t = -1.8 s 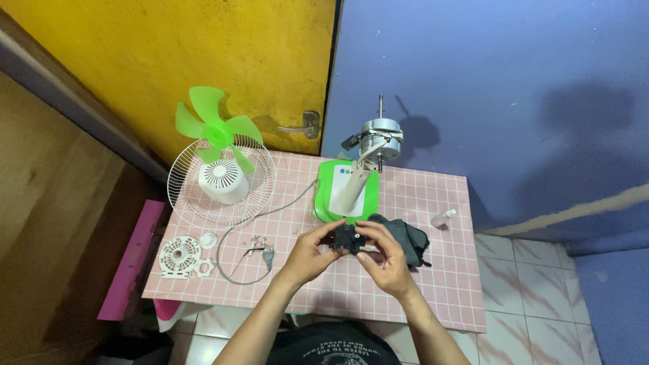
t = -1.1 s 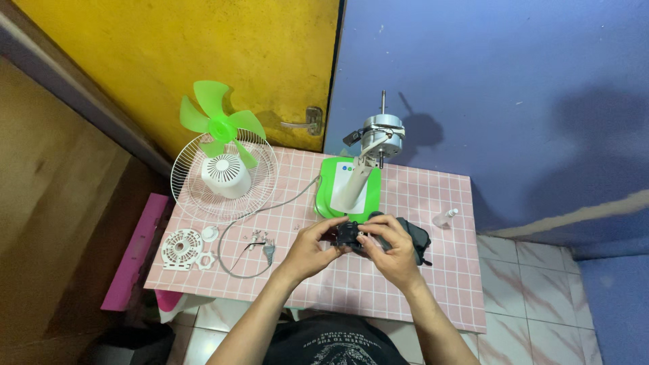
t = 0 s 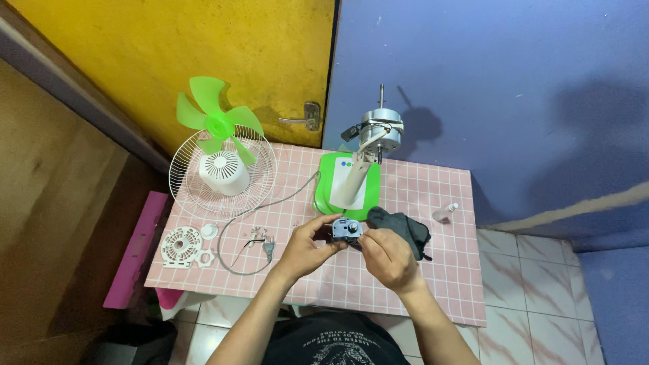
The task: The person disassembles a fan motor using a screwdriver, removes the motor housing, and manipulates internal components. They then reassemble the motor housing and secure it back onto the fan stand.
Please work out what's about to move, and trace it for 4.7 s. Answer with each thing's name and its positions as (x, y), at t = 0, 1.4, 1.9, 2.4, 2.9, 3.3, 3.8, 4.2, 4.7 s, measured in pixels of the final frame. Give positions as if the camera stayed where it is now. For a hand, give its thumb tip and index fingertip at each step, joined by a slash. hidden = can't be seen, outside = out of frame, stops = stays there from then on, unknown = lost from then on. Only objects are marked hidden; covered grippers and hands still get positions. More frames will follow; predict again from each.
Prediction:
black gearbox housing with white gears: (346, 231) (292, 224) (256, 223) (259, 218) (291, 217) (326, 223) (343, 226) stops
small black gearbox cover: (347, 238) (330, 213) (305, 209) (288, 203) (284, 207) stops
left hand: (346, 247)/(343, 214) (298, 237)/(287, 213) (263, 233)/(249, 217) (262, 232)/(253, 208) (293, 231)/(286, 204) (326, 238)/(321, 207) (343, 241)/(337, 210) stops
right hand: (364, 239)/(364, 237) (345, 221)/(343, 220) (314, 210)/(314, 214) (297, 199)/(298, 198) (302, 219)/(306, 211) (341, 223)/(341, 217) (356, 228)/(360, 217) (363, 226)/(362, 218) (358, 228)/(361, 223)

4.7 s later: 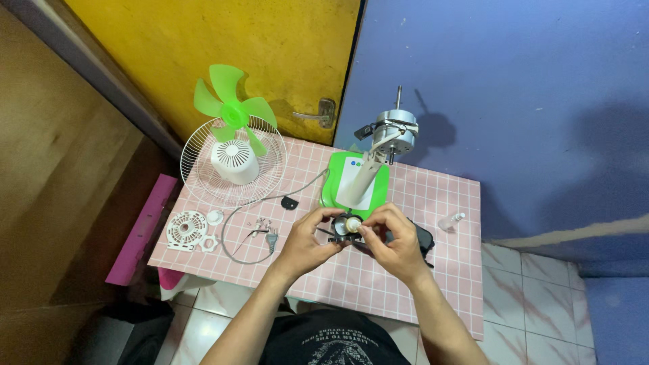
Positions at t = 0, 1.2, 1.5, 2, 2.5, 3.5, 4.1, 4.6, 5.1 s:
black gearbox housing with white gears: (347, 227) (343, 230) (341, 230) (333, 228) (312, 228) (277, 212) (279, 212) (278, 210) (275, 208)
left hand: (348, 242)/(343, 211) (344, 245)/(340, 213) (343, 247)/(339, 213) (335, 246)/(330, 212) (312, 245)/(308, 214) (279, 222)/(276, 202) (280, 216)/(275, 202) (279, 215)/(271, 201) (292, 234)/(292, 232)
right hand: (362, 227)/(365, 222) (353, 233)/(361, 228) (353, 232)/(361, 228) (346, 232)/(350, 224) (322, 233)/(335, 227) (298, 246)/(302, 247) (298, 248)/(301, 249) (303, 250)/(305, 252) (340, 244)/(345, 253)

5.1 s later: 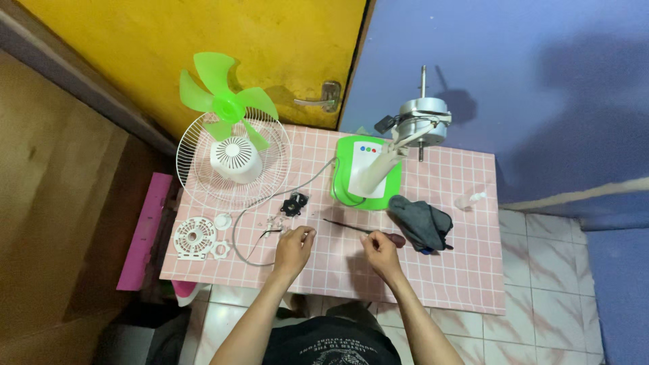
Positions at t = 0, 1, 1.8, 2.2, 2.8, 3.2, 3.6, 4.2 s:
left hand: (313, 234)/(311, 231) (395, 152)/(392, 133) (381, 154)/(381, 141) (378, 153)/(380, 140) (383, 141)/(377, 149) (380, 146)/(383, 148) (383, 156)/(386, 137) (383, 154)/(377, 147)
right hand: (362, 237)/(367, 246) (431, 187)/(427, 179) (392, 152)/(389, 144) (392, 152)/(388, 146) (393, 150)/(390, 143) (395, 152)/(395, 140) (396, 153)/(395, 142) (391, 154)/(390, 145)

